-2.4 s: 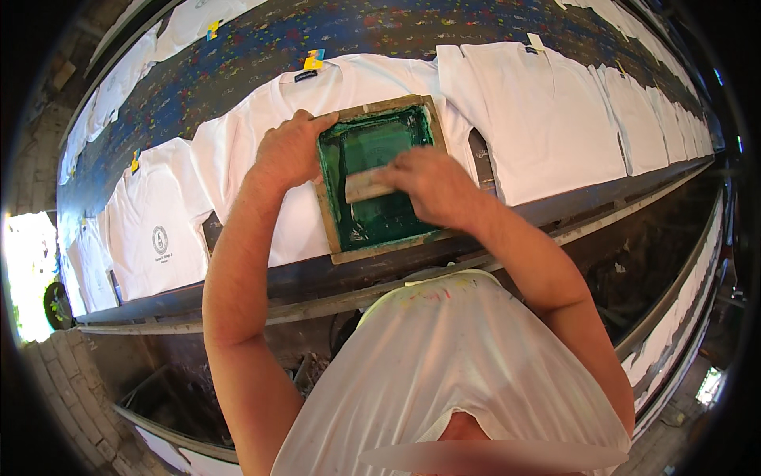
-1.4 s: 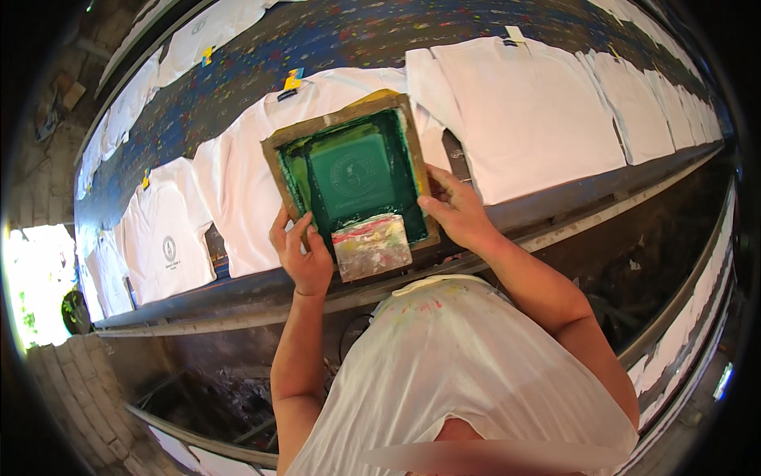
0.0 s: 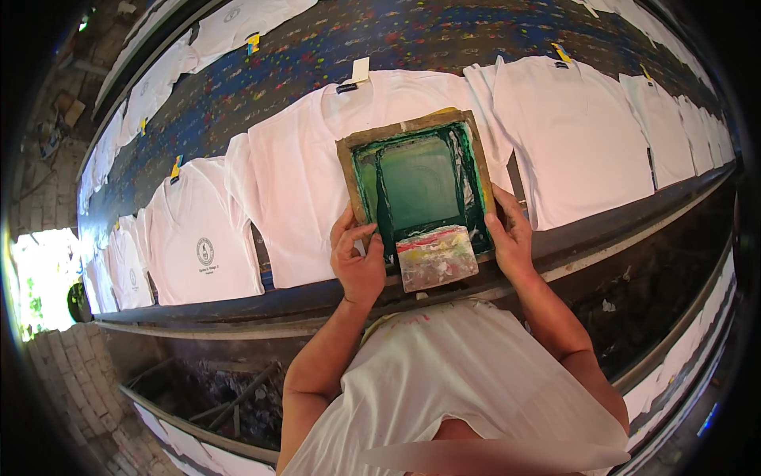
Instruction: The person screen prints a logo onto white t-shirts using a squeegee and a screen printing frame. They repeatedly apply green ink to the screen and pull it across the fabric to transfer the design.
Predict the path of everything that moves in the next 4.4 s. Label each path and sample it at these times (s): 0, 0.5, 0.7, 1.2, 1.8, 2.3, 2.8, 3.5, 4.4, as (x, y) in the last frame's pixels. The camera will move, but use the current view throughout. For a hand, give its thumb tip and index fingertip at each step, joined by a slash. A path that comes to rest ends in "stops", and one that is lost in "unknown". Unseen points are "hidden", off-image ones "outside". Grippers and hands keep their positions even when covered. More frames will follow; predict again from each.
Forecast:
paint-stained squeegee: (436, 259) (434, 252) (433, 252) (430, 243) (420, 202) (406, 181) (421, 248) (430, 235) (427, 239)
left hand: (376, 237)/(375, 227) (372, 234)/(369, 225) (372, 235)/(368, 226) (364, 221)/(349, 195) (353, 195)/(372, 132) (353, 196)/(372, 133) (353, 192)/(371, 131) stops
right hand: (488, 215)/(491, 187) (496, 212)/(491, 184) (495, 212)/(491, 185) (459, 267)/(449, 244) (453, 201)/(432, 188) (446, 188)/(413, 176) (451, 254)/(430, 242) (445, 243)/(427, 232) (453, 252)/(429, 238)

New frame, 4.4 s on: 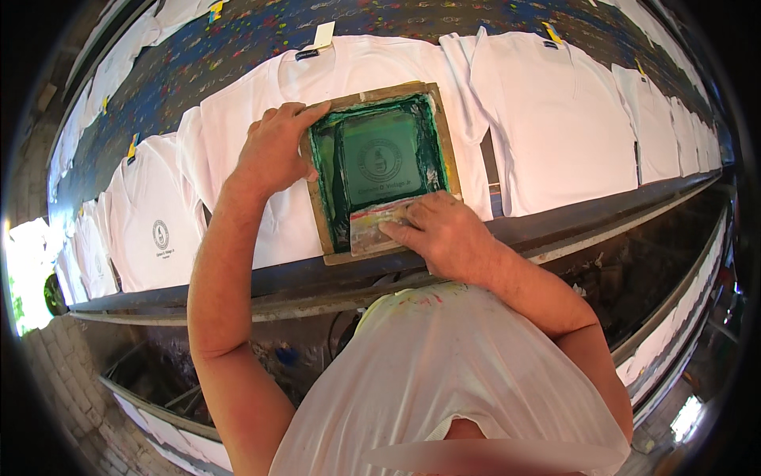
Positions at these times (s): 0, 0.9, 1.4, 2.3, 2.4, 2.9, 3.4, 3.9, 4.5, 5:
wooden screen printing frame with green mesh: (380, 167) (381, 166) (367, 159) (588, 166) (586, 160) (577, 144) (575, 144) (574, 141) (595, 141) (585, 144)
paint-stained squeegee: (385, 227) (406, 331) (413, 251) (638, 218) (637, 210) (634, 186) (635, 183) (635, 183) (650, 180) (636, 169)
left hand: (305, 174)/(324, 104) (326, 202)/(319, 176) (312, 216)/(320, 200) (574, 194)/(582, 181) (571, 186)/(579, 175) (561, 169)/(570, 161) (556, 171)/(564, 163) (556, 171)/(565, 166) (557, 135)/(574, 95) (553, 130)/(563, 89)
right hand: (416, 240)/(389, 225) (524, 456)/(536, 463) (453, 185)/(446, 160) (627, 189)/(624, 174) (624, 184)/(621, 169) (617, 166)/(615, 150) (616, 168)/(615, 150) (615, 168)/(615, 150) (617, 205)/(613, 190) (620, 169)/(611, 161)

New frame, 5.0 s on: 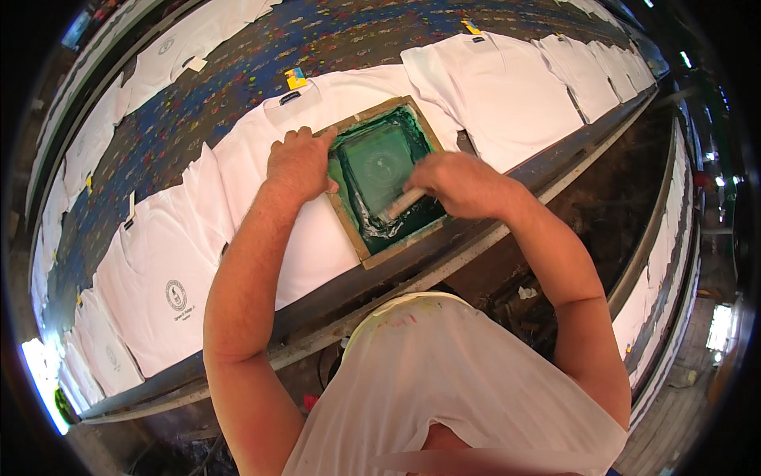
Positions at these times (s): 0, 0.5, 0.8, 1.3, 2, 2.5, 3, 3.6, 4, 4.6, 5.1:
wooden screen printing frame with green mesh: (385, 178) (385, 177) (373, 179) (376, 181) (383, 181) (382, 180) (378, 177) (384, 171) (497, 128) (544, 120) (531, 108)
paint-stained squeegee: (405, 201) (369, 152) (403, 213) (362, 145) (366, 144) (398, 210) (416, 228) (414, 238) (523, 188) (566, 159) (557, 146)
left hand: (329, 189)/(330, 134) (321, 191)/(324, 133) (310, 197)/(319, 135) (312, 199)/(320, 136) (317, 200)/(325, 134) (315, 194)/(311, 134) (339, 220)/(326, 194) (340, 231)/(341, 216) (469, 172)/(466, 158) (533, 147)/(536, 135) (521, 136)/(524, 128)
right hand: (432, 190)/(413, 188) (400, 151)/(378, 145) (422, 220)/(405, 211) (389, 145)/(371, 141) (398, 139)/(373, 137) (431, 207)/(402, 203) (441, 234)/(429, 212) (450, 178)/(436, 159) (539, 138)/(528, 126) (574, 132)/(568, 120) (565, 122)/(558, 106)

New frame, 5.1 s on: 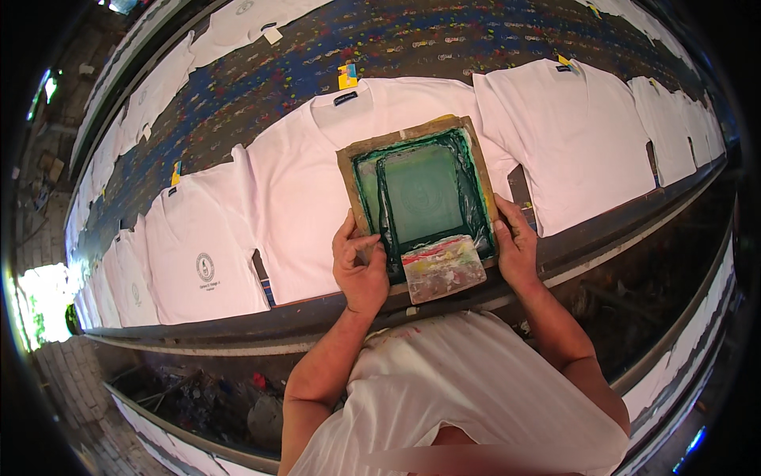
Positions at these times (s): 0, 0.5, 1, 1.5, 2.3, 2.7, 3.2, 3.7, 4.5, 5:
paint-stained squeegee: (442, 269) (441, 270) (441, 270) (438, 268) (432, 240) (408, 155) (423, 233) (406, 176) (407, 154) (421, 227)
left hand: (378, 246)/(378, 238) (376, 246)/(375, 240) (374, 247)/(374, 245) (372, 243)/(366, 229) (353, 199)/(372, 142) (352, 199)/(370, 143) (337, 203)/(359, 144) (339, 202)/(360, 143) (348, 202)/(365, 146) (346, 205)/(364, 146)
right hand: (497, 223)/(494, 195) (497, 225)/(495, 196) (495, 224)/(493, 196) (491, 222)/(489, 196) (475, 235)/(450, 224) (446, 154)/(423, 143) (448, 242)/(429, 231) (444, 175)/(418, 167) (447, 154)/(419, 146) (463, 229)/(429, 219)

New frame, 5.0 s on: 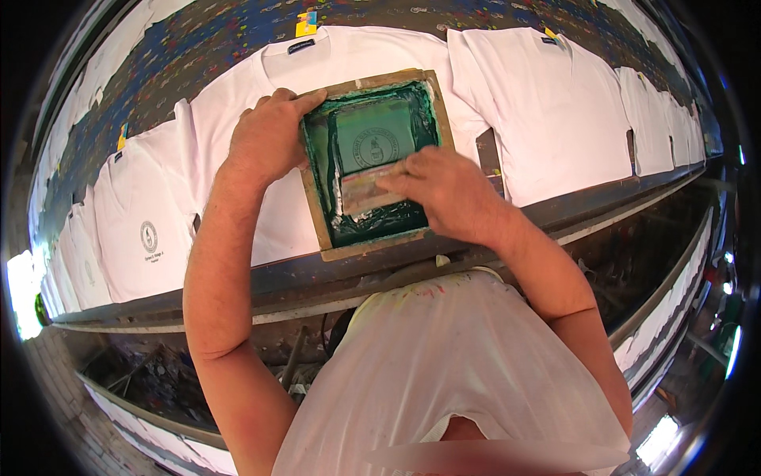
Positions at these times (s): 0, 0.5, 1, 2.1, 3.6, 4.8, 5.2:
wooden screen printing frame with green mesh: (376, 161) (370, 154) (372, 154) (600, 158) (583, 134) (582, 138) (586, 141)
paint-stained squeegee: (375, 188) (389, 230) (395, 237) (611, 208) (601, 187) (610, 157) (595, 103)
left hand: (293, 163)/(317, 98) (313, 187)/(298, 153) (311, 208)/(316, 194) (577, 183)/(584, 171) (559, 165)/(566, 161) (550, 124)/(560, 82) (551, 122)/(560, 83)
right hand: (422, 193)/(384, 179) (414, 250)/(396, 232) (451, 185)/(451, 148) (626, 180)/(624, 164) (614, 160)/(614, 142) (618, 158)/(612, 149) (605, 111)/(598, 99)

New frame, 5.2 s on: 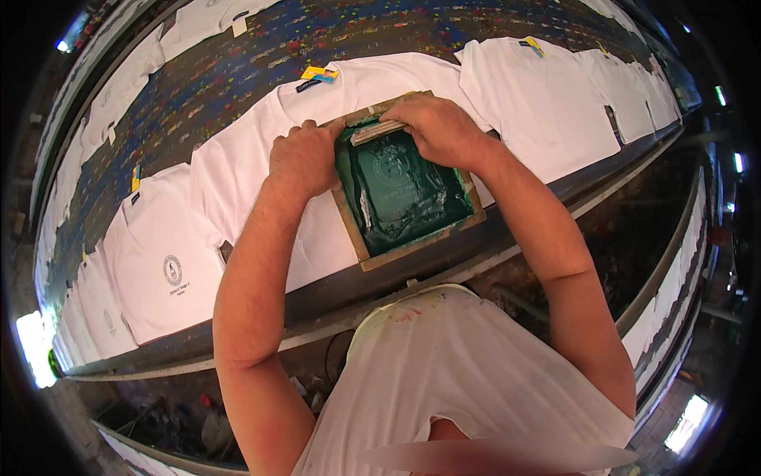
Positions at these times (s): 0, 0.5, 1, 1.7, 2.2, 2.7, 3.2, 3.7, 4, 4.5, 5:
wooden screen printing frame with green mesh: (403, 178) (394, 177) (395, 177) (398, 176) (388, 176) (375, 172) (396, 172) (386, 176) (418, 158) (550, 138) (584, 140)
paint-stained squeegee: (378, 130) (400, 207) (382, 148) (395, 169) (396, 186) (416, 235) (432, 232) (433, 241) (466, 234) (588, 191) (611, 177)
left hand: (330, 182)/(339, 125) (322, 188)/(332, 126) (322, 186)/(332, 124) (324, 183)/(335, 123) (320, 184)/(331, 124) (306, 185)/(298, 130) (331, 216)/(320, 190) (341, 232)/(345, 218) (360, 221)/(352, 210) (525, 178)/(532, 158) (570, 165)/(576, 152)
right hand: (412, 129)/(388, 119) (431, 211)/(405, 202) (416, 142)/(388, 138) (432, 160)/(406, 156) (428, 184)/(398, 179) (433, 249)/(416, 236) (474, 195)/(467, 172) (465, 184)/(454, 157) (483, 180)/(476, 146) (587, 157)/(580, 141) (613, 152)/(606, 141)

